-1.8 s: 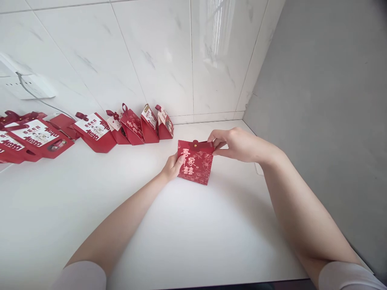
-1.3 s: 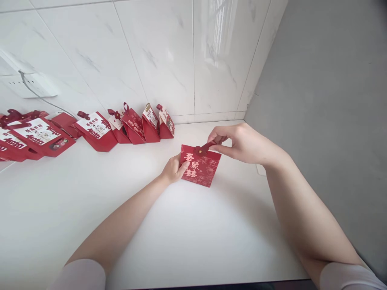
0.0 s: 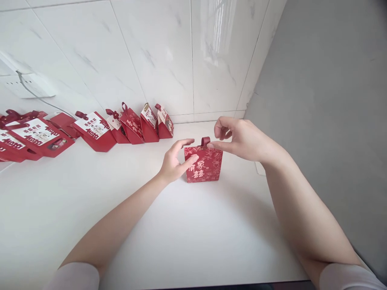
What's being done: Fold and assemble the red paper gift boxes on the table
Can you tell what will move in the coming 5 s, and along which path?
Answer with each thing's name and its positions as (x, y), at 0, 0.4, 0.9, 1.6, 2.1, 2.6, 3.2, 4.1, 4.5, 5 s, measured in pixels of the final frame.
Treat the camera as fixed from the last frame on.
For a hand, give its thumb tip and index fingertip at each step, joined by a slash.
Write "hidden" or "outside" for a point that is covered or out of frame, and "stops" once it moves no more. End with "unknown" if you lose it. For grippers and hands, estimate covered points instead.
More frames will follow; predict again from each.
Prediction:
red floral gift box with gold characters: (203, 164) (203, 167) (203, 167) (201, 170) (201, 169) (201, 170) (199, 171) stops
left hand: (195, 156)/(193, 143) (197, 154)/(200, 154) (194, 157)/(200, 151) (199, 158)/(196, 160) (195, 158)/(199, 154) (193, 156)/(196, 155) (195, 157)/(196, 159) (192, 156)/(194, 163) stops
right hand: (212, 145)/(216, 142) (208, 156)/(203, 155) (206, 148)/(211, 154) (209, 161)/(207, 160) (212, 156)/(212, 161) (212, 153)/(207, 157) (206, 159)/(208, 158) (209, 156)/(211, 162) (208, 159)/(215, 165) (208, 159)/(214, 165)

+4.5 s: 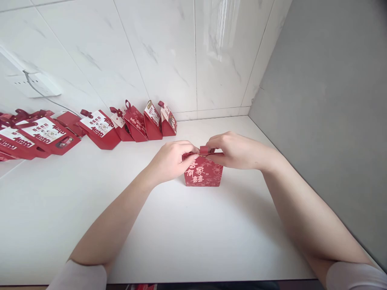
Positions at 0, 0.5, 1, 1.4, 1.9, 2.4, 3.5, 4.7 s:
left hand: (195, 155)/(198, 161) (195, 155)/(198, 160) (196, 155)/(198, 161) (196, 155)/(197, 161) (195, 159)/(202, 154) (206, 158)/(205, 159) (203, 156)/(205, 158) (203, 152)/(199, 158)
right hand: (211, 156)/(219, 161) (211, 156)/(218, 162) (214, 157)/(219, 162) (214, 156)/(224, 159) (215, 159)/(209, 159) (210, 146)/(200, 147) (211, 141)/(203, 139) (211, 150)/(213, 151)

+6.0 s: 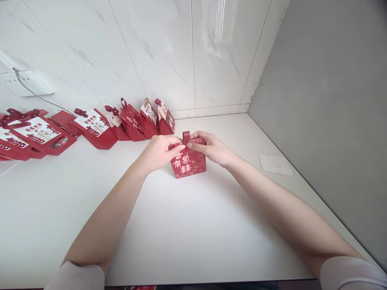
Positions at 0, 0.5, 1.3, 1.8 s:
left hand: (183, 147)/(174, 155) (183, 146)/(175, 154) (183, 147)/(173, 153) (190, 149)/(188, 149)

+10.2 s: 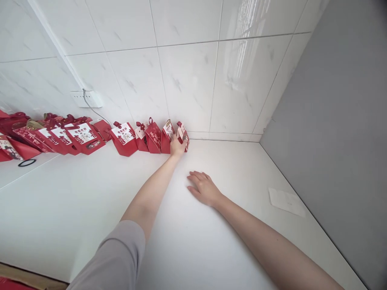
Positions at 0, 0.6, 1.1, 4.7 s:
red and cream gift box with cartoon couple: (183, 138) (196, 165) (197, 165) (200, 164)
left hand: (187, 139)/(177, 132) (184, 163)/(191, 162) (185, 165)/(191, 163) (192, 173)/(198, 160)
right hand: (190, 186)/(187, 178) (208, 164)/(203, 164) (208, 164)/(204, 167) unknown

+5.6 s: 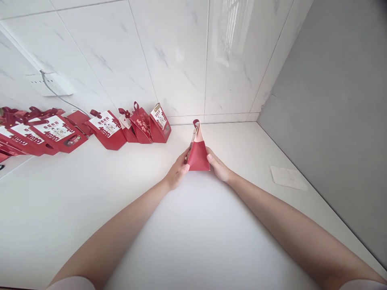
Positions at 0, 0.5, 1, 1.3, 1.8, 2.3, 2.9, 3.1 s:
red and cream gift box with cartoon couple: (198, 151) (194, 147) (194, 145) (194, 146) (191, 147) (191, 147) (192, 152) (194, 151)
left hand: (188, 163)/(195, 150) (181, 153)/(178, 142) unknown
right hand: (208, 153)/(199, 143) (200, 156)/(202, 139) (200, 155)/(199, 143) (199, 156)/(199, 142) (195, 171)/(198, 145) (198, 164)/(199, 145) (206, 151)/(207, 160) (208, 150)/(210, 159)

